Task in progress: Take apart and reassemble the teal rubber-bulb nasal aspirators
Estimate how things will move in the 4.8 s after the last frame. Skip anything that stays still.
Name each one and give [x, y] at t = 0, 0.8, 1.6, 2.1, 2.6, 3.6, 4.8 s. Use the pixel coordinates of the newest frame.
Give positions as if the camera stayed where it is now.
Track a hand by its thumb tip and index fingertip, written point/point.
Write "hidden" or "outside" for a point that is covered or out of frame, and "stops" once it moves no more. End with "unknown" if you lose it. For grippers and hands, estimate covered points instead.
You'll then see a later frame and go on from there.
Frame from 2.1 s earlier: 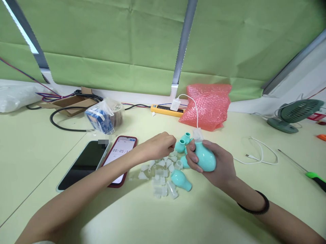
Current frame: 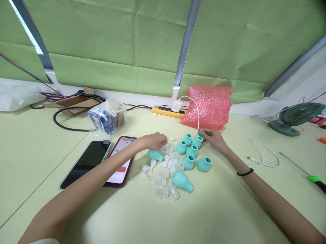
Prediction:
teal rubber bulb: [182, 181] [182, 181] [182, 175] [185, 166] stops
clear plastic connector: [174, 191] hidden hidden [172, 177] [170, 180] [170, 183] [171, 187]
left hand: [167, 148]/[168, 144] [166, 204]/[173, 194] [164, 190]/[172, 174] [163, 185]/[168, 176] [161, 181]/[166, 181] [170, 185]/[174, 179] [163, 185]/[175, 182]
right hand: [198, 133]/[197, 131] [199, 132]/[197, 127] [182, 196]/[174, 196] [184, 192]/[174, 190] [184, 192]/[176, 195] [181, 194]/[176, 196] [182, 201]/[180, 200]

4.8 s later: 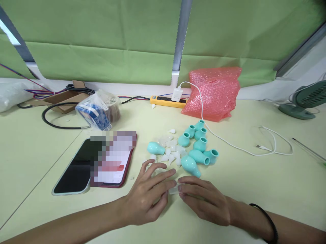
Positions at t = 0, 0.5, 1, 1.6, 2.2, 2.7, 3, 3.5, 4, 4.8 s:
clear plastic connector: [174, 189] [174, 189] [175, 191] [176, 191] [175, 191] [176, 193] [176, 193] [177, 193] [178, 191] [177, 206]
left hand: [164, 189]/[178, 185] [164, 192]/[180, 187] [167, 194]/[181, 188] [169, 197]/[181, 187] [167, 195]/[180, 186] [169, 194]/[180, 187] [170, 193]/[179, 188] [169, 192]/[178, 188] [173, 206]/[182, 179] [175, 214]/[178, 200]
right hand: [186, 203]/[184, 203] [187, 203]/[185, 204] [189, 207]/[185, 207] [197, 207]/[190, 210] [197, 208]/[189, 210] [195, 209]/[187, 211] [197, 209]/[187, 211] [192, 206]/[186, 205] [188, 197]/[182, 192] [196, 207]/[190, 206]

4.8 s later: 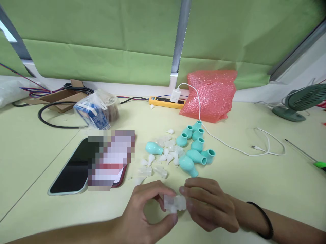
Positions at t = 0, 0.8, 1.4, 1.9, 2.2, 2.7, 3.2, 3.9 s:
teal rubber bulb: [187, 165] [192, 171] [192, 180] [187, 223] [195, 172] [190, 178] [189, 187] [191, 193]
teal rubber bulb: [196, 157] [206, 177] [208, 207] [217, 196] [218, 167] [211, 168] stops
teal rubber bulb: [208, 157] [208, 157] [208, 157] [208, 157] [210, 153] [212, 150] stops
clear plastic connector: [175, 203] [165, 181] [167, 183] [159, 175] [164, 177] [169, 181] [167, 182] [169, 192]
left hand: [173, 211]/[176, 196] [165, 192]/[167, 176] [165, 194]/[170, 176] [161, 181]/[162, 171] [166, 186]/[166, 172] [173, 192]/[172, 177] [171, 188]/[171, 180] [175, 199]/[178, 187]
right hand: [193, 204]/[187, 203] [194, 179]/[192, 159] [199, 181]/[196, 170] [191, 236]/[186, 229] [194, 183]/[195, 175] [182, 189]/[182, 175] [180, 194]/[180, 178] [181, 198]/[180, 184]

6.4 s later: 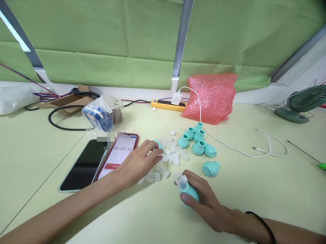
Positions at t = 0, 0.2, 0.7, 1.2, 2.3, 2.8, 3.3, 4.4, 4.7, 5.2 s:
teal rubber bulb: [190, 194] [192, 193] [194, 194] [198, 191] [198, 195] [202, 210] [203, 211] [173, 152] [159, 121] [160, 126]
clear plastic connector: [181, 182] [180, 181] [180, 183] [180, 180] [182, 186] [184, 194] [186, 191] [169, 132] [155, 112] [161, 117]
white silicone nozzle tip: hidden [171, 170] [170, 176] [170, 174] [172, 180] [173, 185] [175, 180] [167, 119] [152, 106] [162, 112]
left hand: [158, 158]/[162, 156] [169, 168]/[170, 166] [172, 178]/[174, 171] [171, 177]/[173, 172] [175, 183]/[177, 176] [175, 183]/[184, 190] [179, 185]/[187, 182] [144, 150]/[154, 146] [151, 160]/[155, 160] [152, 164]/[150, 170]
right hand: [182, 193]/[183, 194] [182, 193]/[188, 197] [186, 195]/[189, 199] [188, 191]/[182, 184] [188, 197]/[186, 194] [188, 205]/[191, 214] [188, 200]/[191, 215] [167, 136]/[164, 140] [154, 115]/[155, 112] [159, 122]/[159, 104]

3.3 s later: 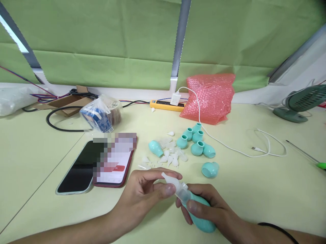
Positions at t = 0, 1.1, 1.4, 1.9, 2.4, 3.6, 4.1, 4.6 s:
teal rubber bulb: [201, 213] [170, 154] [157, 122] [158, 126] stops
clear plastic connector: [183, 193] [166, 133] [152, 113] [159, 118] stops
white silicone nozzle tip: [172, 182] [163, 120] [150, 107] [160, 113] stops
clear plastic connector: hidden hidden hidden hidden [161, 172] [169, 180] stops
left hand: [176, 187]/[183, 184] [140, 152]/[151, 148] [148, 161]/[153, 161] [150, 165]/[148, 171] [156, 174]/[156, 178] [165, 187]/[169, 184] [167, 189]/[171, 177] [163, 187]/[169, 182]
right hand: [185, 203]/[188, 217] [163, 138]/[160, 142] [152, 116]/[153, 113] [157, 123]/[157, 105] [164, 177]/[159, 170] [176, 185]/[169, 191] stops

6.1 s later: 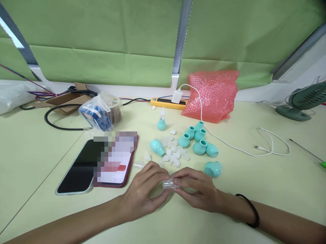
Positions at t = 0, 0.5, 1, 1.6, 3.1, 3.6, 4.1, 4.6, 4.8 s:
clear plastic connector: [170, 184] [169, 184] [173, 186] [171, 188] [169, 188] [171, 186] [172, 188] [173, 190] [173, 191]
left hand: [170, 188]/[176, 180] [168, 189]/[173, 176] [173, 190]/[173, 184] [174, 195]/[173, 185] [171, 180]/[171, 197] [170, 175]/[176, 199] [170, 180]/[179, 195] [173, 184]/[174, 190] [173, 184]/[175, 192]
right hand: [177, 189]/[174, 187] [181, 188]/[176, 191] [183, 191]/[176, 194] [186, 196]/[173, 195] [178, 194]/[175, 192] [181, 193]/[176, 188] [181, 192]/[173, 184] [180, 193]/[170, 182] [180, 194]/[170, 185]

